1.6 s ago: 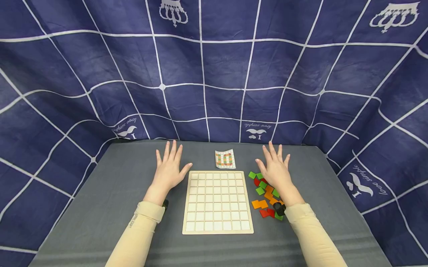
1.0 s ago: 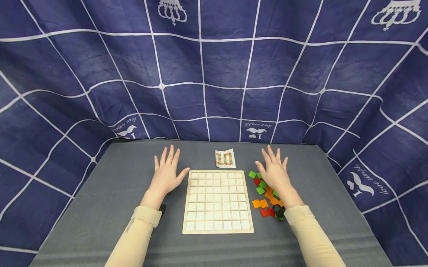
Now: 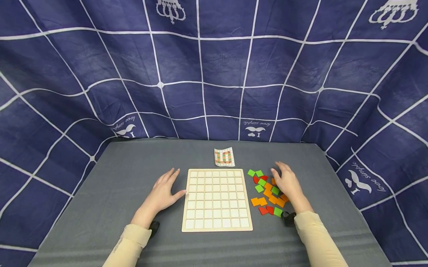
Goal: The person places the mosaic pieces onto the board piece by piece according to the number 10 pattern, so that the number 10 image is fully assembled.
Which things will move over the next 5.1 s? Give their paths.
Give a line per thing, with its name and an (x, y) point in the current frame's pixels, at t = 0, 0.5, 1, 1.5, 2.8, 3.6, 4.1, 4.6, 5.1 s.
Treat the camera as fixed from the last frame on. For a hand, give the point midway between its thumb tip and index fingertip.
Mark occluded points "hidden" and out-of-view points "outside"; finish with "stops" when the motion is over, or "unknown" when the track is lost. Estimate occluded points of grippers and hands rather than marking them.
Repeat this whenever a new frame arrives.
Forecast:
orange square mosaic tile: hidden hidden hidden (285, 179) (250, 166) (197, 177) (193, 180) stops
left hand: (178, 182) (183, 201) (183, 208) (183, 210) (184, 210) (185, 211) stops
right hand: (274, 167) (277, 174) (283, 177) (284, 181) (250, 167) (195, 178) (191, 181) (201, 175) (241, 165)

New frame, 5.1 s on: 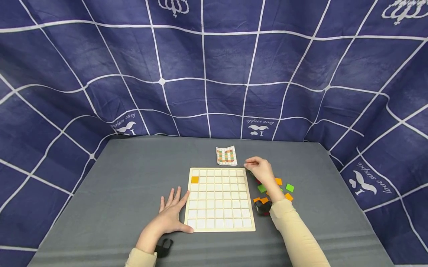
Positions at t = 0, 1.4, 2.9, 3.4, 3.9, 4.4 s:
green square mosaic tile: hidden (254, 172) (203, 178) stops
right hand: (244, 165) (252, 174) (200, 179) (200, 181) (211, 174) (266, 169)

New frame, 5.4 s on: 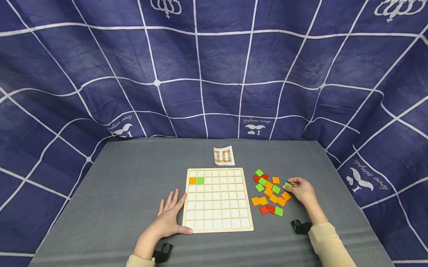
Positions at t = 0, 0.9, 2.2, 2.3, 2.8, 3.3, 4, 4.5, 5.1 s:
green square mosaic tile: (288, 185) (254, 179) (199, 187) stops
right hand: (287, 187) (253, 177) (196, 187) (196, 188) (197, 187) (224, 171) (272, 175) (275, 181) (274, 180)

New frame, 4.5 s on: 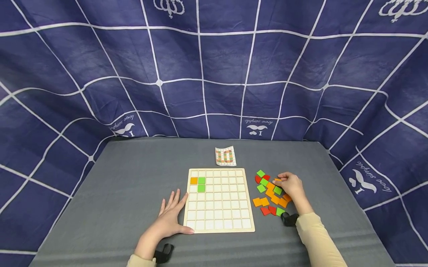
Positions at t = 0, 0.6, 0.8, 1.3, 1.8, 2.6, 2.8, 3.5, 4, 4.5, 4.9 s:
orange square mosaic tile: (277, 180) (277, 180) (270, 177) (236, 181) (207, 191) (201, 196) stops
right hand: (277, 182) (276, 181) (269, 177) (233, 180) (204, 191) (198, 197) (198, 197) (235, 177) (273, 183) (277, 192) (278, 194)

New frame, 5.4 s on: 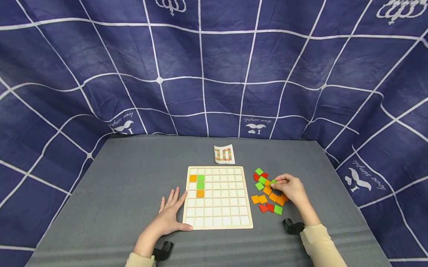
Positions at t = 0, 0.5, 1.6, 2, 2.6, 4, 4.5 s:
green square mosaic tile: (273, 182) (246, 180) (200, 201) stops
right hand: (272, 186) (245, 180) (196, 203) (197, 204) (213, 190) (285, 199) (283, 195)

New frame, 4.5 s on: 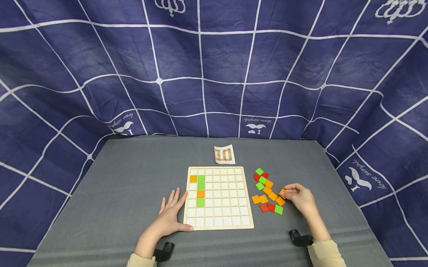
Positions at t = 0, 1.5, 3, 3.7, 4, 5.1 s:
orange square mosaic tile: (283, 192) (199, 210) stops
orange square mosaic tile: (280, 201) (280, 201) hidden (280, 198) (280, 198) (228, 193)
right hand: (283, 195) (196, 212) (260, 188) (279, 202) (279, 202) (227, 195)

